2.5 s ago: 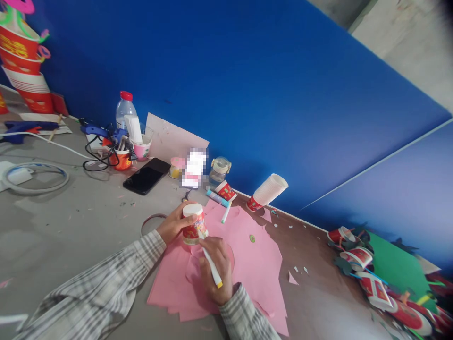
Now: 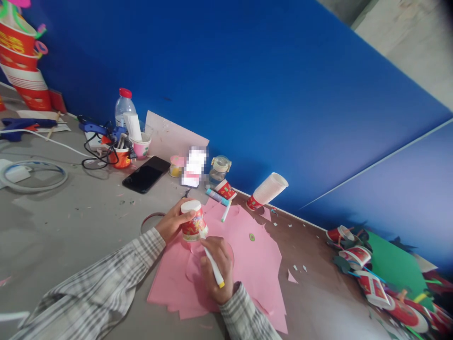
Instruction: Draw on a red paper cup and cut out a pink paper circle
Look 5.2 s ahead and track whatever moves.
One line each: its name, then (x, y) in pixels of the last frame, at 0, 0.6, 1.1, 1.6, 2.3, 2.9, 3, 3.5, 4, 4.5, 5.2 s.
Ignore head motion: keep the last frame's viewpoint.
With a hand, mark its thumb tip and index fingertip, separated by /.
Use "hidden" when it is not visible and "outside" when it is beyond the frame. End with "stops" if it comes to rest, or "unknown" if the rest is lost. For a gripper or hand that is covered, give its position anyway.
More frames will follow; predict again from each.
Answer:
red paper cup: (193, 220) (192, 219) (192, 219) (195, 226) (205, 235) (200, 229) (199, 227) (197, 224) (186, 201) (181, 199) (200, 240)
white marker with yellow end: (214, 267) (222, 253) (222, 254) (223, 249) (228, 247) (226, 244) (226, 243) (224, 247) stops
yellow marker cap: hidden hidden hidden hidden (196, 213) (190, 208) (190, 206) (189, 202) (166, 183) (162, 181) (197, 212)
left hand: (196, 212)/(196, 203) (195, 211)/(194, 200) (193, 209)/(193, 199) (190, 211)/(198, 202) (198, 220)/(204, 208) (193, 219)/(198, 201) (191, 218)/(197, 199) (187, 216)/(194, 195) (181, 203)/(180, 182) (184, 201)/(176, 177) (200, 224)/(204, 208)
right hand: (205, 257)/(201, 242) (216, 252)/(220, 233) (215, 252)/(220, 231) (210, 248)/(219, 230) (219, 249)/(225, 232) (215, 244)/(223, 228) (215, 244)/(223, 228) (212, 247)/(221, 231) (213, 246)/(222, 230) (213, 246)/(221, 230) (210, 253)/(218, 230)

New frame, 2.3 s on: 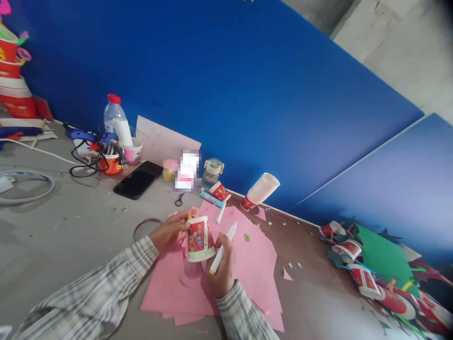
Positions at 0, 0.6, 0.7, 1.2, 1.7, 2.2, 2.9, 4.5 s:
red paper cup: (199, 238) (194, 233) (193, 230) (191, 227) (179, 205) (174, 203) (194, 243) (191, 227)
white marker with yellow end: (222, 249) (220, 246) (220, 245) (219, 249) (220, 248) (220, 249) (217, 247) (232, 245)
yellow marker cap: (190, 216) (184, 212) (183, 210) (182, 206) (158, 188) (154, 186) (190, 216) (186, 213)
left hand: (191, 224)/(198, 211) (186, 223)/(192, 204) (185, 222)/(190, 203) (180, 220)/(188, 199) (174, 207)/(172, 186) (177, 205)/(169, 182) (193, 227)/(198, 211) (187, 214)/(193, 209)
right hand: (214, 252)/(219, 234) (210, 246)/(216, 230) (210, 246)/(217, 230) (206, 249)/(214, 234) (207, 249)/(215, 232) (208, 249)/(215, 232) (205, 256)/(212, 232) (223, 244)/(230, 226)

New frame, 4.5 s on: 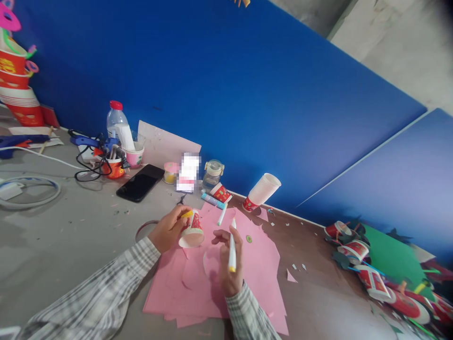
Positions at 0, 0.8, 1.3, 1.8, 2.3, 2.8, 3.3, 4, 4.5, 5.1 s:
red paper cup: (192, 230) (193, 233) (189, 219) (187, 219) (178, 227) (182, 221) (182, 218) (184, 215) stops
white marker with yellow end: (232, 247) (228, 243) (227, 243) (222, 246) (221, 237) (190, 246) stops
yellow marker cap: (187, 215) (200, 231) (207, 239) (204, 243) (221, 220) (193, 223) hidden hidden hidden hidden
blue glue stick: (213, 201) (213, 201) (213, 201) (213, 201) (213, 201) (213, 201) (213, 201) (209, 198) (217, 195) (232, 220)
left hand: (187, 217)/(193, 212) (199, 230)/(206, 229) (204, 240)/(211, 237) (203, 244)/(210, 241) (183, 220)/(179, 204) (186, 220)/(179, 199) unknown
right hand: (224, 246)/(230, 228) (229, 240)/(221, 235) (228, 240)/(216, 236) (225, 243)/(212, 240) (215, 244)/(213, 228) (220, 246)/(215, 231) (229, 203)/(234, 194) (213, 203)/(214, 197) (221, 203)/(220, 195) (235, 224)/(233, 220)

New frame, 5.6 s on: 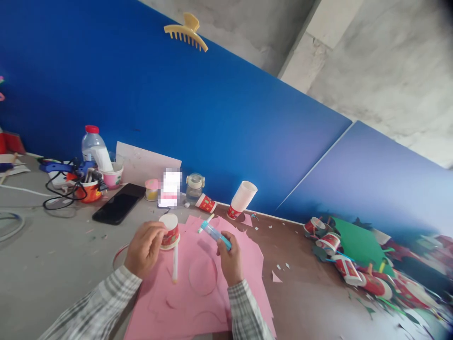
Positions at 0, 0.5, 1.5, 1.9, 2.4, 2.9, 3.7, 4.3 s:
blue glue stick: (216, 235) (216, 239) (213, 241) (210, 238) (210, 238) (213, 237) (239, 230) (255, 225)
white marker with green end: (207, 222) (207, 222) (207, 222) (207, 222) (207, 222) (207, 222) (204, 224) (211, 233)
pink paper circle: (202, 275) (202, 275) (202, 271) (202, 252) (176, 229) (192, 263) (194, 267) (194, 273)
left hand: (160, 233)/(168, 233) (197, 271)/(202, 257) (200, 282)/(200, 262) (192, 242)/(192, 244) (165, 224)/(161, 217) (190, 253)/(193, 250) (194, 264)/(195, 259) (191, 245)/(195, 237)
right hand: (220, 240)/(220, 233) (221, 246)/(220, 239) (216, 251)/(217, 238) (224, 246)/(223, 237) (204, 253)/(199, 250) (216, 249)/(215, 241) (206, 230)/(203, 223) (224, 223)/(220, 228)

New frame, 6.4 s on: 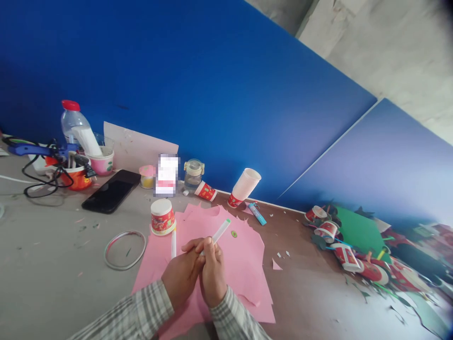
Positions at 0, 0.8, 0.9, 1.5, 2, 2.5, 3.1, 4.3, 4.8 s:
white marker with green end: (219, 233) (207, 218) (206, 218) (204, 224) stops
pink paper circle: (194, 262) (194, 262) (194, 262) (194, 262) (194, 262) (194, 262) (194, 262) (195, 271) (186, 272)
left hand: (204, 257)/(207, 260) (190, 249)/(188, 247) (189, 249)/(187, 247) (171, 254)/(173, 253) (175, 251)/(176, 251) (163, 249)/(164, 244) (158, 262)/(157, 252) unknown
right hand: (210, 238)/(198, 252) (208, 227)/(211, 216) (210, 226)/(212, 215) (207, 245)/(204, 237) (244, 230)/(240, 224) (218, 244)/(215, 235) (210, 249)/(210, 234) (203, 263)/(197, 246) (209, 251)/(205, 237)

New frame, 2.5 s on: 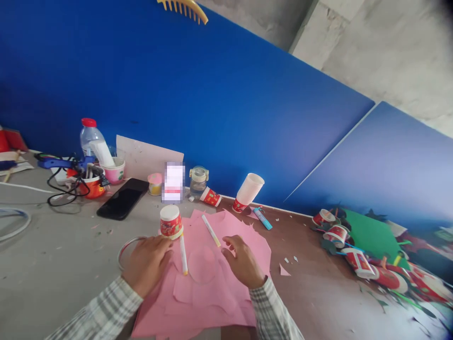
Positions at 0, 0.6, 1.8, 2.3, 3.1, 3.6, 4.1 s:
pink paper circle: (202, 264) (202, 264) (203, 275) (195, 276) (193, 270) (193, 276) (192, 282)
left hand: (172, 254)/(173, 250) (167, 267)/(166, 257) unknown
right hand: (224, 249)/(221, 240) (217, 255)/(216, 240) (210, 269)/(204, 252) (216, 256)/(212, 243) (207, 278)/(209, 250) (217, 294)/(218, 257) (206, 234)/(210, 216)

